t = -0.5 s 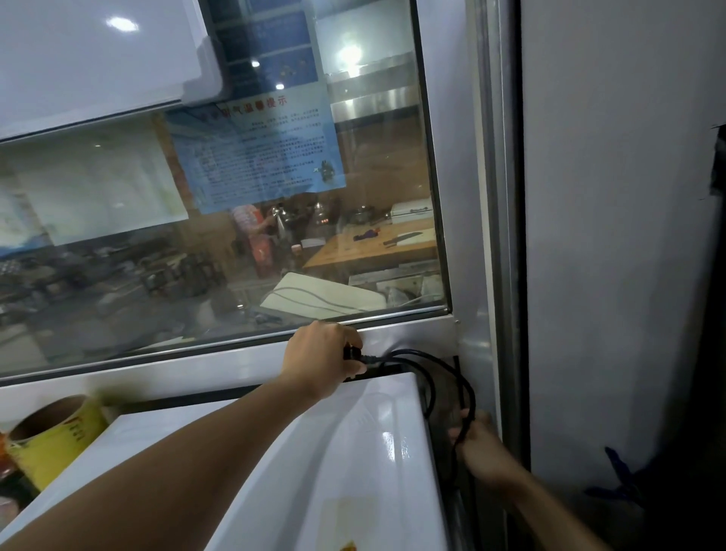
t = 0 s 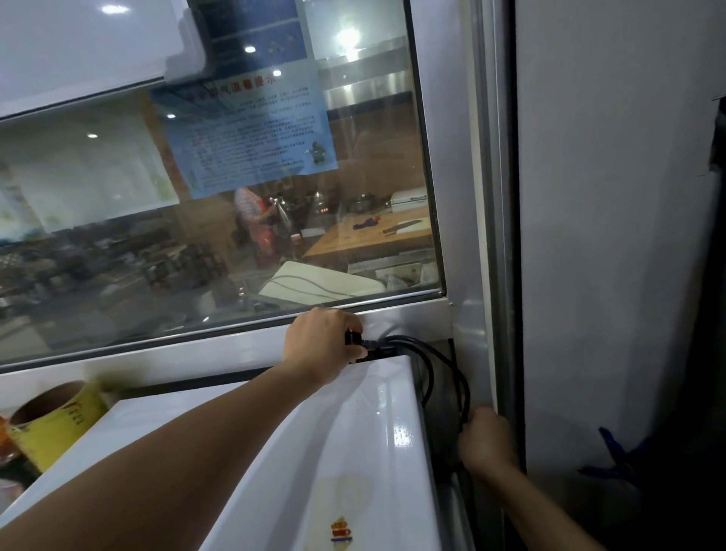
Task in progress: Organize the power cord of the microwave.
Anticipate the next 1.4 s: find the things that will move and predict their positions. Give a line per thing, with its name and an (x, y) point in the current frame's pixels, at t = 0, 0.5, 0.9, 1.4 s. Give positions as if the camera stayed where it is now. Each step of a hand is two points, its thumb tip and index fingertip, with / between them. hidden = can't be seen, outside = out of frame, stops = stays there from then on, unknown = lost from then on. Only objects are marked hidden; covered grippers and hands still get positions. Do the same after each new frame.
left hand: (365, 341)/(361, 327) (353, 345)/(347, 335) (354, 343)/(350, 336) (346, 346)/(348, 331)
right hand: (472, 431)/(463, 435) (457, 438)/(445, 427) (464, 445)/(457, 416) (446, 413)/(460, 389)

